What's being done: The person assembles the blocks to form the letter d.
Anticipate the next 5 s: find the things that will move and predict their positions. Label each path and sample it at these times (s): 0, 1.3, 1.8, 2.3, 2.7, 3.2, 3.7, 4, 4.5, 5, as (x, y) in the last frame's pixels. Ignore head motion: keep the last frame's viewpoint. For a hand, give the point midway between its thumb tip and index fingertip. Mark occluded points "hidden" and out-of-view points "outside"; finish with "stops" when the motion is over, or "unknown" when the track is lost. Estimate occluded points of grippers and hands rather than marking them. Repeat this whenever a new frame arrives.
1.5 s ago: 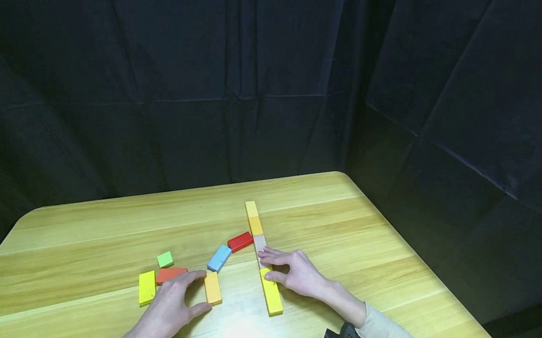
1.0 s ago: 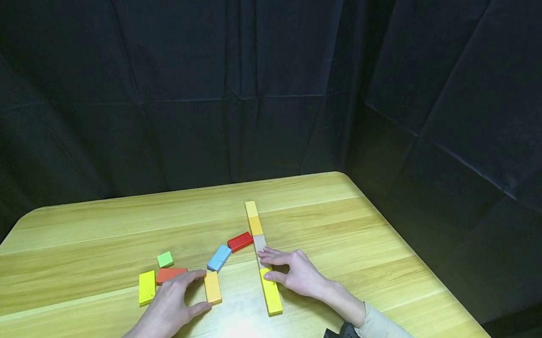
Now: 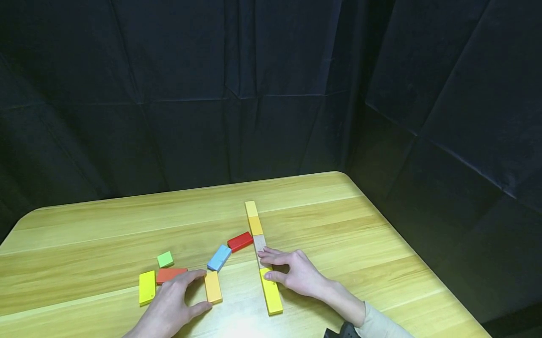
yellow rectangular block: (147, 287) (147, 287) (147, 287) (147, 286) (147, 286) (143, 286) (165, 286) (188, 298) (207, 315) (211, 322)
left hand: (224, 284) (222, 282) (191, 272) (167, 279) (165, 282) (160, 280) (182, 281) (204, 292) (221, 308) (227, 316)

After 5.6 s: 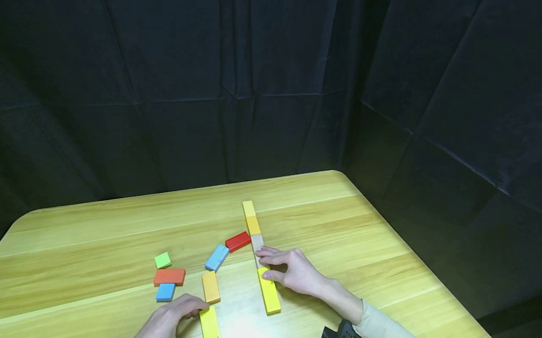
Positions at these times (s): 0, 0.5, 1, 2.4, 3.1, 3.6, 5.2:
left hand: (223, 318) (223, 319) (223, 314) (222, 308) (194, 274) (179, 271) (174, 271)

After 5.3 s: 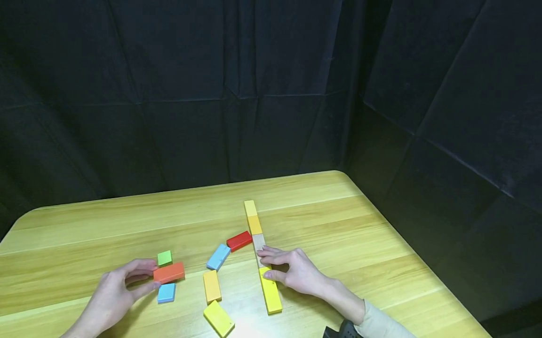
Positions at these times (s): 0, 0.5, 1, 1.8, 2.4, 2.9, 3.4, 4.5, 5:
red-orange rectangular block: (169, 273) (186, 276) (213, 293) (247, 322) (249, 330) stops
left hand: (176, 269) (192, 272) (219, 287) (250, 314) (252, 320) (255, 321) (256, 324) (253, 326) (243, 307)

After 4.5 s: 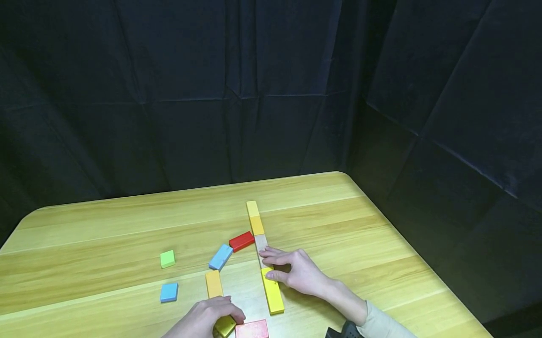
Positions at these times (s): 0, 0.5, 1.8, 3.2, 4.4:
green square block: (168, 258) (168, 258) (167, 257) (223, 278) (276, 325)
left hand: (255, 325) (245, 306) (184, 252) (237, 276) (287, 317)

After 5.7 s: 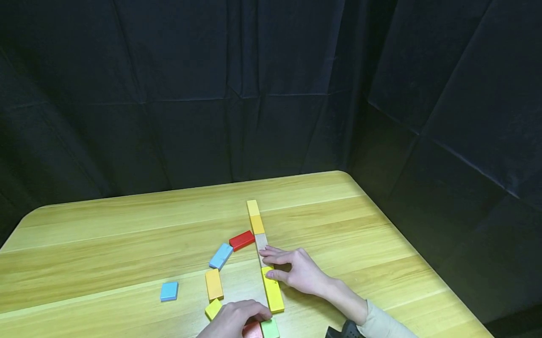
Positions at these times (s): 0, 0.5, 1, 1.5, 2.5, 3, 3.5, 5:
blue square block: (169, 291) (169, 291) (169, 291) (169, 291) (169, 291) (170, 291) (170, 287) (262, 313)
left hand: (281, 321) (281, 319) (281, 320) (279, 321) (190, 280) (186, 284) (187, 282) (273, 309)

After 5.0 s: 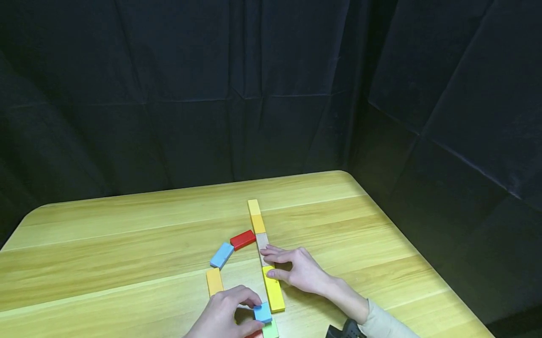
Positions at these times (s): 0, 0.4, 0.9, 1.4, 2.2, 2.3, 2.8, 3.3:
blue square block: (263, 313) (277, 318) (286, 322) (285, 323) stops
left hand: (274, 308) (286, 313) (295, 316) (294, 318) (292, 319) stops

